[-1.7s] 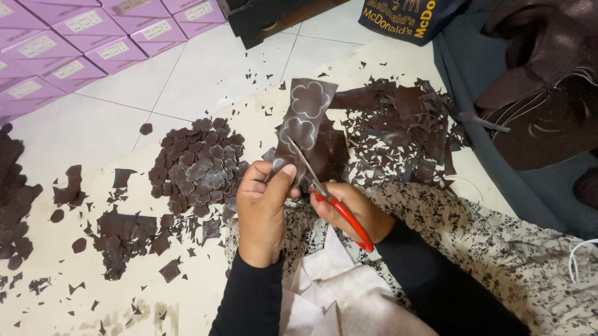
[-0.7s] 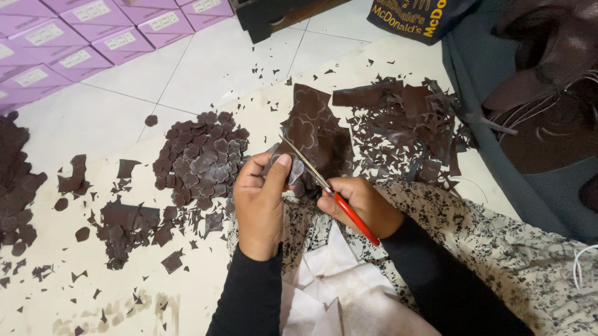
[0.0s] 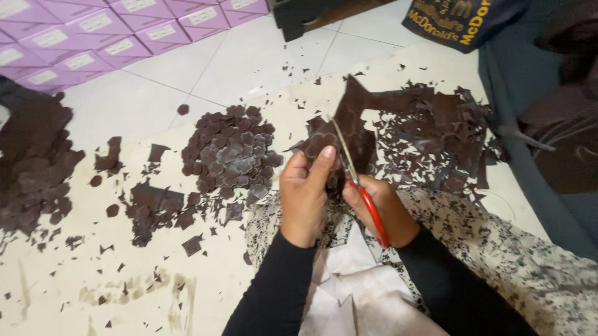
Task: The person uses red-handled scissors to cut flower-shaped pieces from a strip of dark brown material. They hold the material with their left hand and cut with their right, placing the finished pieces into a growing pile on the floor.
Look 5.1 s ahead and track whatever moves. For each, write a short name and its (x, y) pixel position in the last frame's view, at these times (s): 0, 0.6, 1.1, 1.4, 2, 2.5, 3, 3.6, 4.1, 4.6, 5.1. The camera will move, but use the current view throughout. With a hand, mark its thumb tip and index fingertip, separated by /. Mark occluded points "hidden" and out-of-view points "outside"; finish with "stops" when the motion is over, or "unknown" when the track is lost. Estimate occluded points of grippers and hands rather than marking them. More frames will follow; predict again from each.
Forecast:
brown strip with flower outlines: (344, 121) (350, 129) (355, 130) (348, 130) (356, 138) (347, 137) (344, 132) (348, 136) (343, 140) (361, 163) (362, 163)
left hand: (329, 151)/(332, 148) (322, 155)/(327, 150) (321, 156)/(324, 152) (317, 151)/(320, 152) (320, 157)/(322, 156) (318, 158)/(319, 157) (321, 156)/(325, 149) (319, 157)/(325, 155) (311, 155)/(316, 159) (316, 157)/(321, 163) (314, 156)/(319, 165)
right hand: (345, 189)/(352, 200) (345, 193)/(347, 203) (343, 193)/(349, 207) (339, 196)/(350, 210) (339, 200)/(347, 207) (342, 199)/(350, 213) (342, 195)/(350, 208) (346, 195)/(356, 210) (341, 198)/(350, 212) (340, 205)/(348, 208) (342, 200)/(351, 211)

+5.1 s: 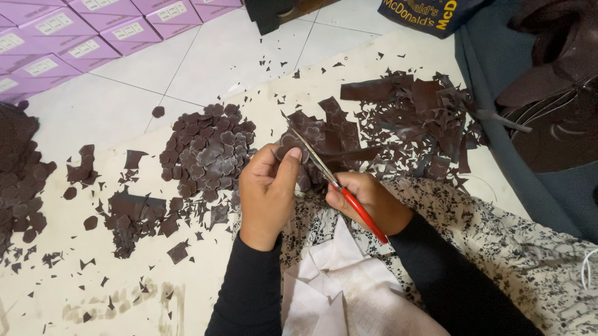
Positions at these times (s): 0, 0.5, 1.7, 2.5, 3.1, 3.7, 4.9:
red-handled scissors: (339, 187) (337, 188) (340, 188) (342, 181) (341, 183) (345, 182) (354, 178)
brown flower-shaped cutout: (291, 147) (291, 148) (295, 150) (311, 153) (303, 149) (304, 149) (315, 143)
left hand: (295, 152)/(301, 161) (296, 155)/(299, 165) (299, 157)/(303, 165) (314, 157)/(312, 156) (306, 152)/(310, 148) (307, 153)/(310, 147) (319, 141)/(321, 143)
right hand: (327, 195)/(337, 205) (326, 201)/(337, 205) (328, 202)/(339, 205) (329, 188)/(324, 191) (328, 191)/(335, 200) (332, 189)/(341, 200) (342, 184)/(349, 197)

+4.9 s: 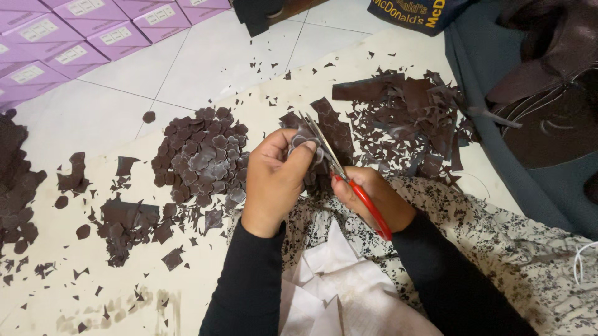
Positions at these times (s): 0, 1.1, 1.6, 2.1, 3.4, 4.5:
red-handled scissors: (347, 179) (334, 184) stops
brown flower-shaped cutout: (306, 146) (288, 152) (287, 153) (288, 152) (286, 159) (292, 154)
left hand: (309, 144)/(312, 145) (295, 154)/(295, 159) (296, 156)/(298, 159) (295, 155)/(302, 155) (292, 161)/(299, 162) (296, 153)/(299, 153)
right hand: (335, 186)/(343, 198) (321, 199)/(332, 204) (324, 197)/(337, 205) (323, 198)/(335, 202) (323, 201)/(336, 208) (326, 192)/(337, 204)

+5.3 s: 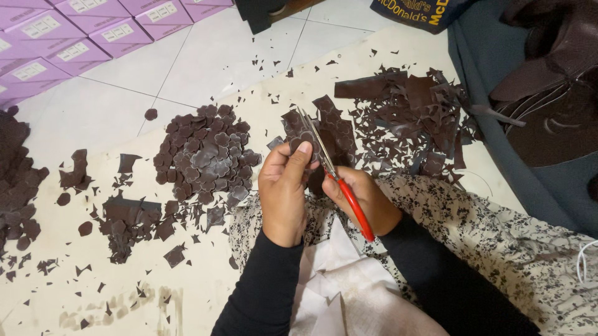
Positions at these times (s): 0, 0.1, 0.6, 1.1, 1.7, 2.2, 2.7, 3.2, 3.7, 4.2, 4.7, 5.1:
red-handled scissors: (337, 177) (337, 177) (336, 180) (340, 180) (345, 174) (339, 175) (345, 167) (390, 143) (379, 145) (369, 146) (364, 143) (374, 133)
brown strip with flower outlines: (325, 159) (325, 159) (325, 159) (325, 159) (325, 159) (325, 159) (325, 159) (325, 159) (325, 159) (326, 153) (321, 144) (327, 138)
brown flower-shaped cutout: (303, 146) (302, 145) (294, 148) (295, 148) (300, 138) (297, 140) (294, 142) (289, 162) (275, 147) hidden hidden hidden
left hand: (303, 148)/(307, 147) (303, 146)/(306, 147) (294, 147)/(298, 145) (299, 148)/(301, 149) (300, 141)/(301, 140) (300, 142)/(298, 146) (296, 141)/(296, 141) (296, 156)/(296, 152) (287, 132)/(264, 128) (318, 161)/(314, 154) (315, 149)/(318, 146) (327, 157)/(324, 138)
right hand: (325, 183)/(332, 195) (325, 182)/(330, 195) (323, 187)/(337, 198) (328, 187)/(342, 200) (334, 185)/(340, 191) (330, 184)/(341, 196) (333, 174)/(339, 188) (372, 116)/(368, 141) (357, 122)/(358, 145) (343, 120)/(349, 141) (327, 132)/(332, 141) (330, 140)/(344, 132)

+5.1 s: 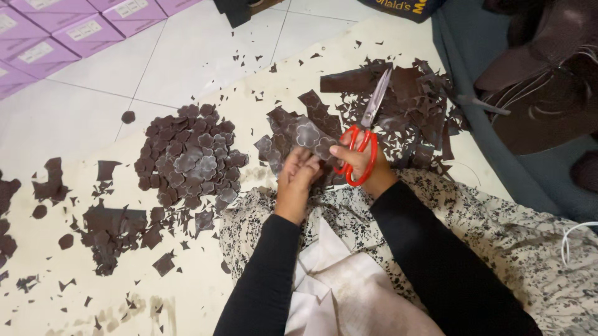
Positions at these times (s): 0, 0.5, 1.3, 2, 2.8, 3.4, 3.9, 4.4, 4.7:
red-handled scissors: (363, 129) (328, 160) (318, 174) (321, 173) (321, 178) (325, 180) stops
brown strip with flower outlines: (316, 140) (270, 131) (262, 133) (265, 139) (257, 142) (256, 143) (251, 138) (248, 134) (254, 136)
left hand: (316, 155)/(312, 135) (275, 135)/(271, 129) (276, 138)/(270, 136) (280, 141)/(272, 136) (273, 143)/(266, 137) (275, 144)/(266, 139) (269, 145)/(260, 140) (269, 144)/(260, 142) (279, 149)/(272, 141)
right hand: (318, 138)/(333, 129) (306, 183)/(316, 173) (307, 189)/(311, 190) (311, 183)/(315, 191) (311, 195)/(314, 195) (318, 188)/(324, 198) (315, 194)/(327, 200) stops

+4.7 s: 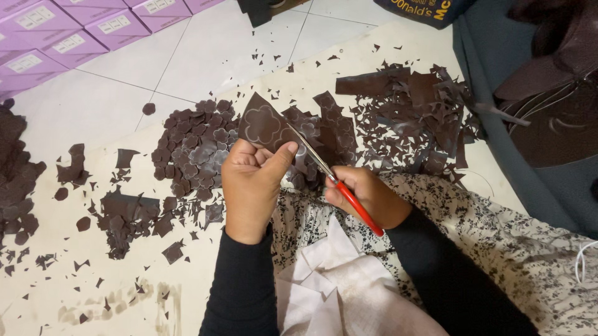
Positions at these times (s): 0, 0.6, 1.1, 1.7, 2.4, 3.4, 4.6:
brown strip with flower outlines: (267, 130) (267, 128) (285, 149) (294, 150) (273, 144) (270, 137) (275, 127)
left hand: (291, 147)/(285, 138) (287, 144)/(283, 138) (304, 149)/(300, 142) (311, 146)/(305, 137) (292, 145)/(285, 139) (289, 142)/(282, 136) (287, 145)/(284, 135)
right hand: (325, 194)/(337, 199) (324, 194)/(336, 197) (329, 183)/(330, 192) (325, 180)/(324, 189) (325, 187)/(333, 198) (325, 188)/(334, 198) (319, 192)/(326, 198)

